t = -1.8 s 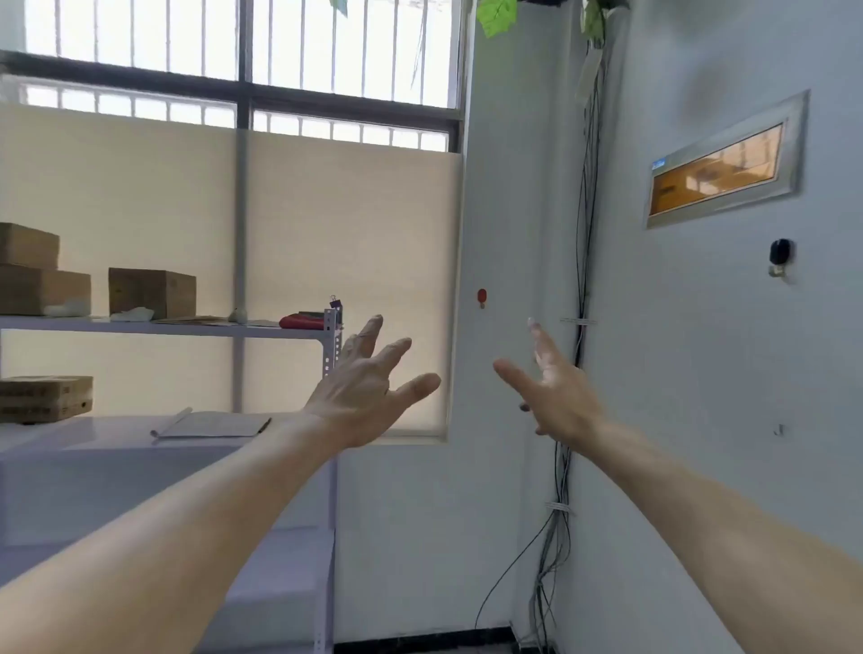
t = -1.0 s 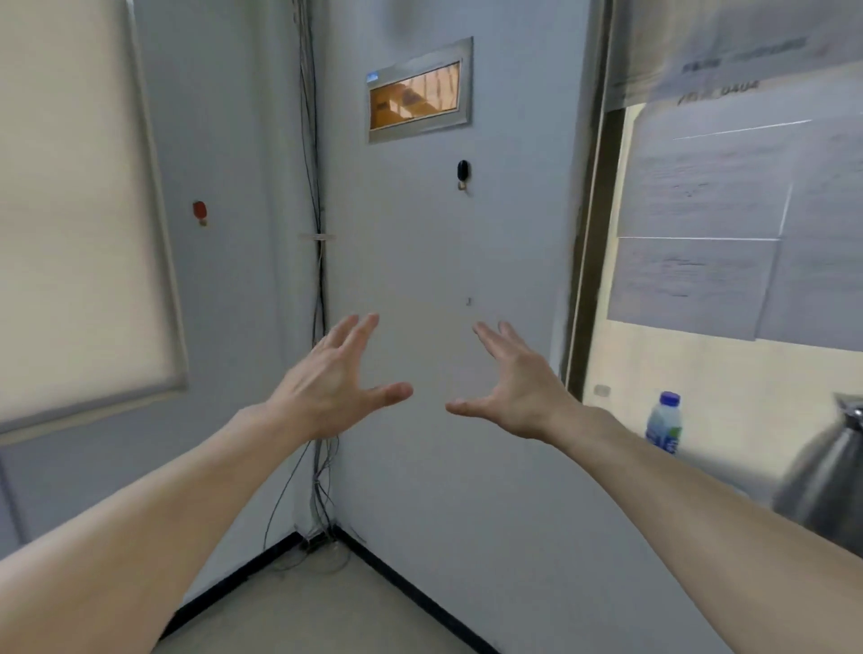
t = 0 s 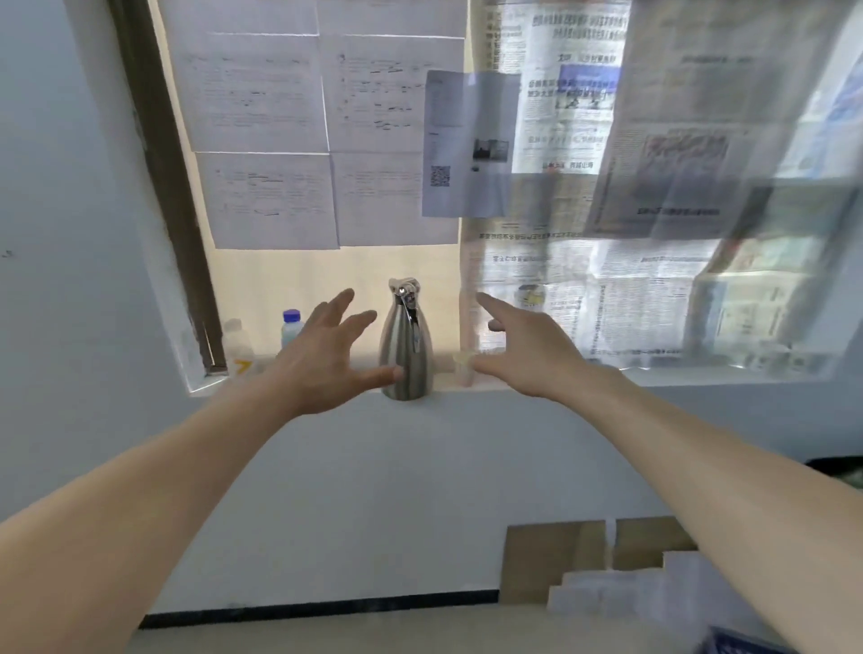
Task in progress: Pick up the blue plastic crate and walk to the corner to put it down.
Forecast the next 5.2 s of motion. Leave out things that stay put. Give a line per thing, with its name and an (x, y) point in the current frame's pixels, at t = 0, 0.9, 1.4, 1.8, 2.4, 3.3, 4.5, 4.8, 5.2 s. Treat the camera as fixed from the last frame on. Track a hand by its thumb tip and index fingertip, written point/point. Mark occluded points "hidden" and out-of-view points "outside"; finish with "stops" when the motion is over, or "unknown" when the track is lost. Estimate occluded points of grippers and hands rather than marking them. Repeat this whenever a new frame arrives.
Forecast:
blue plastic crate with white marks: (742, 643) (742, 643) (742, 643) (742, 643) (742, 643) outside outside outside outside
left hand: (401, 369)/(373, 307) (683, 448)/(667, 380) (839, 520)/(818, 445) outside outside/(855, 525) outside/(744, 635) (718, 633)/outside (719, 605)/(701, 638) (715, 575)/(727, 619)
right hand: (466, 359)/(477, 294) (827, 487)/(849, 452) outside outside outside outside outside outside outside

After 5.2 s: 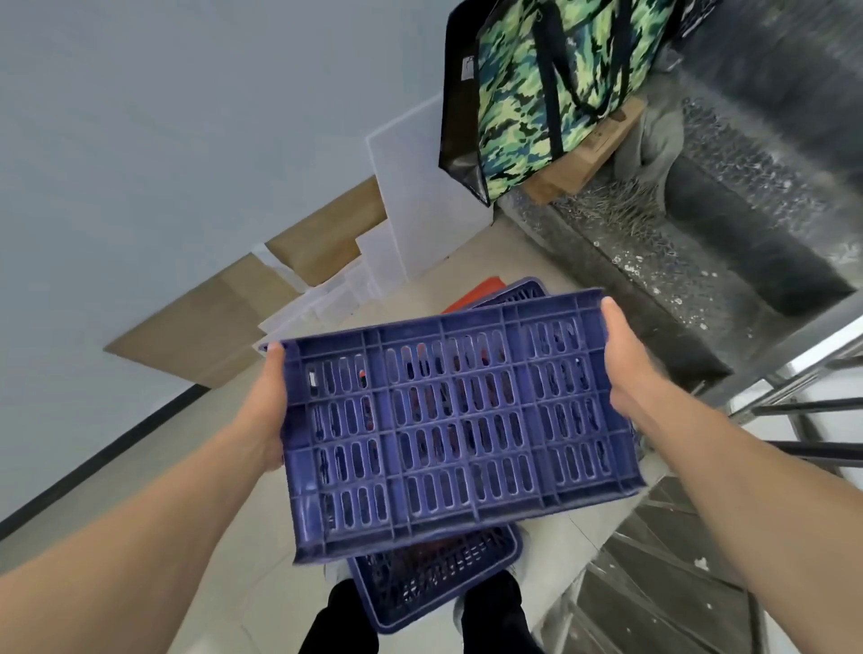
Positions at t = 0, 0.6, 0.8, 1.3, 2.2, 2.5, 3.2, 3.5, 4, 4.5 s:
blue plastic crate with white marks: (456, 425) (442, 426) (451, 454) (451, 469) (396, 502) (320, 542) outside outside hidden hidden
left hand: (283, 336)/(320, 380) (277, 493)/(289, 509) (295, 533)/(323, 542) (319, 495)/(310, 502) (48, 493)/(108, 527) outside unknown
right hand: (604, 285)/(580, 313) (624, 400)/(601, 420) (613, 437)/(608, 456) (581, 417)/(602, 428) (612, 381)/(596, 425) (545, 376)/(541, 421) outside unknown

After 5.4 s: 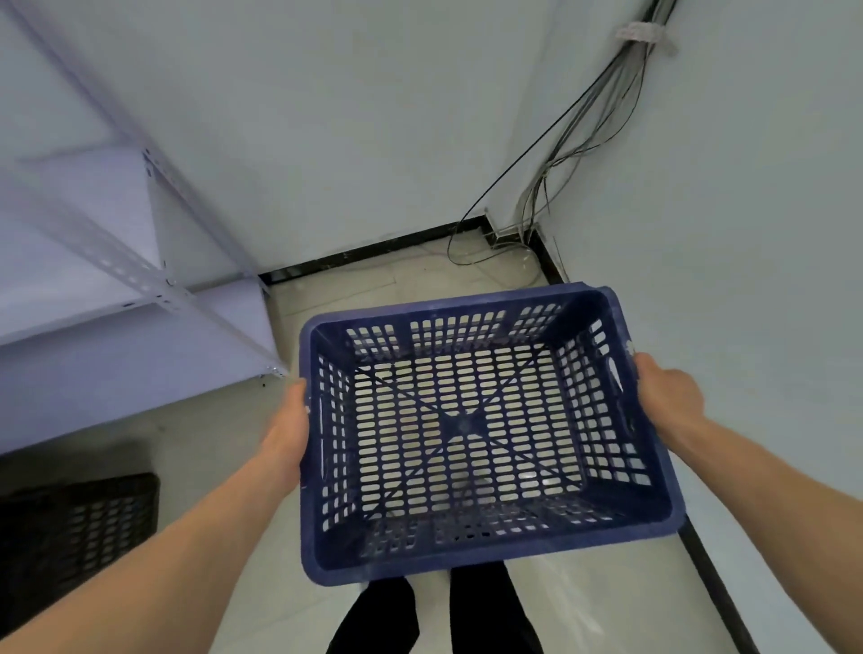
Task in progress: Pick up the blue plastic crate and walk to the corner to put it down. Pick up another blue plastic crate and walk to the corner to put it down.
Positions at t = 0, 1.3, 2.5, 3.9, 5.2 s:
blue plastic crate with white marks: (475, 432) (425, 393) stops
left hand: (304, 379)/(340, 406) (372, 313)/(378, 340) outside unknown
right hand: (641, 354)/(631, 395) (509, 318)/(528, 314) unknown

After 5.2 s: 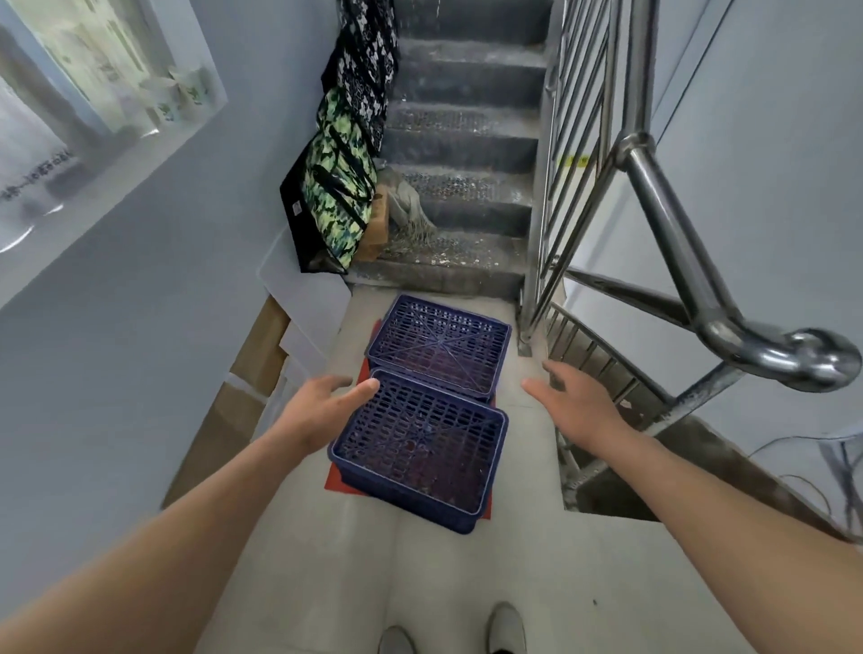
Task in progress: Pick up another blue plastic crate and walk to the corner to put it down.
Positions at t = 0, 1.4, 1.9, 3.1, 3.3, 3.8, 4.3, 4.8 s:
blue plastic crate with red labels: (421, 448) (420, 451) (416, 461) (403, 467) (401, 473) (398, 474) (392, 491) (389, 461)
left hand: (379, 371)/(362, 379) (379, 387)/(358, 385) (345, 379)/(346, 404) (343, 409)/(337, 419) (339, 409)/(327, 429) (327, 413)/(323, 449) (337, 389)/(340, 412) (315, 393)/(314, 403)
right hand: (522, 375)/(540, 357) (488, 417)/(499, 430) (510, 411)/(500, 435) (474, 452)/(470, 466) (475, 445)/(474, 471) (483, 444)/(478, 476) (480, 422)/(478, 439) (474, 417)/(469, 427)

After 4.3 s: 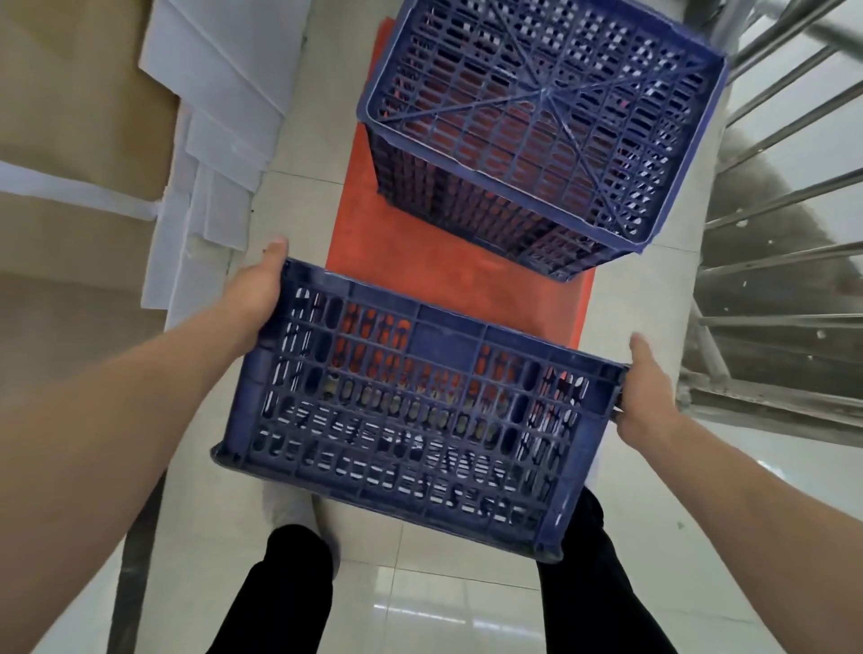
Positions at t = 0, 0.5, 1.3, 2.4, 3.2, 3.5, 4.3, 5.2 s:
blue plastic crate with red labels: (421, 409) (418, 387) (400, 400) (428, 395) (648, 623) hidden hidden hidden
left hand: (286, 226)/(305, 275) (205, 263)/(213, 287) (278, 344)/(246, 344) (278, 343)/(266, 336) unknown
right hand: (635, 328)/(611, 355) (658, 348)/(644, 376) (584, 395)/(573, 416) (592, 379)/(594, 394) outside unknown

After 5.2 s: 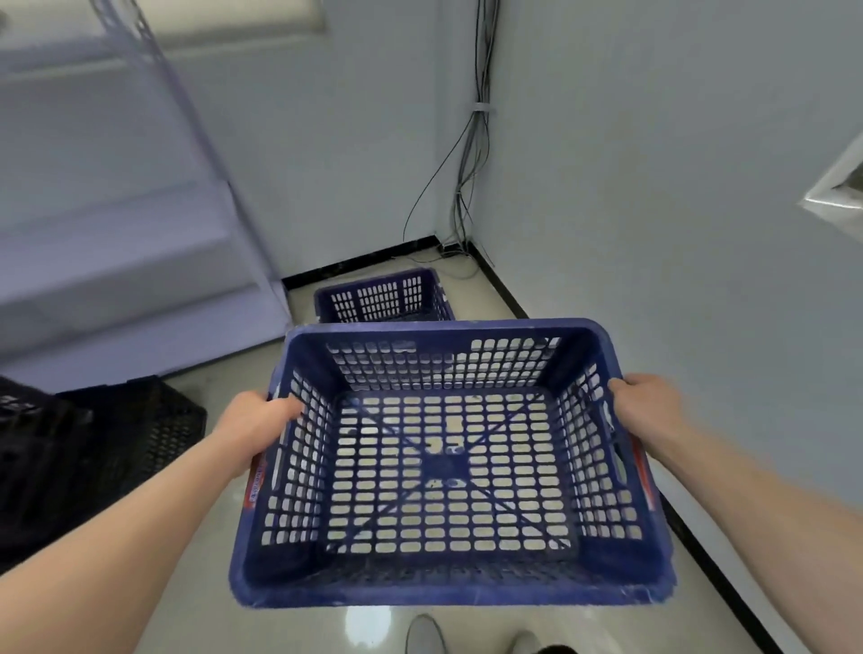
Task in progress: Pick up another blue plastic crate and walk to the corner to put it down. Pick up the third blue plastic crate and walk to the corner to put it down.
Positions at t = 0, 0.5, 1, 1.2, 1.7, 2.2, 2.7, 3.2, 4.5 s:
blue plastic crate with red labels: (448, 463) (402, 335) (377, 263) (366, 250) (372, 265) (374, 266) (374, 261) (375, 264) (352, 192)
left hand: (303, 407)/(293, 411) (277, 312)/(269, 319) (276, 251)/(271, 258) (280, 243)/(277, 245) (305, 261)/(303, 259) (308, 259)/(305, 260) (309, 257)/(306, 257) (311, 264)/(307, 264) (397, 147)/(391, 161)
right hand: (616, 386)/(611, 409) (514, 265)/(512, 281) (464, 204)/(461, 216) (453, 202)/(453, 212) (442, 229)/(443, 238) (438, 230)/(439, 236) (431, 223)/(433, 231) (428, 235)/(435, 229) (432, 161)/(467, 130)

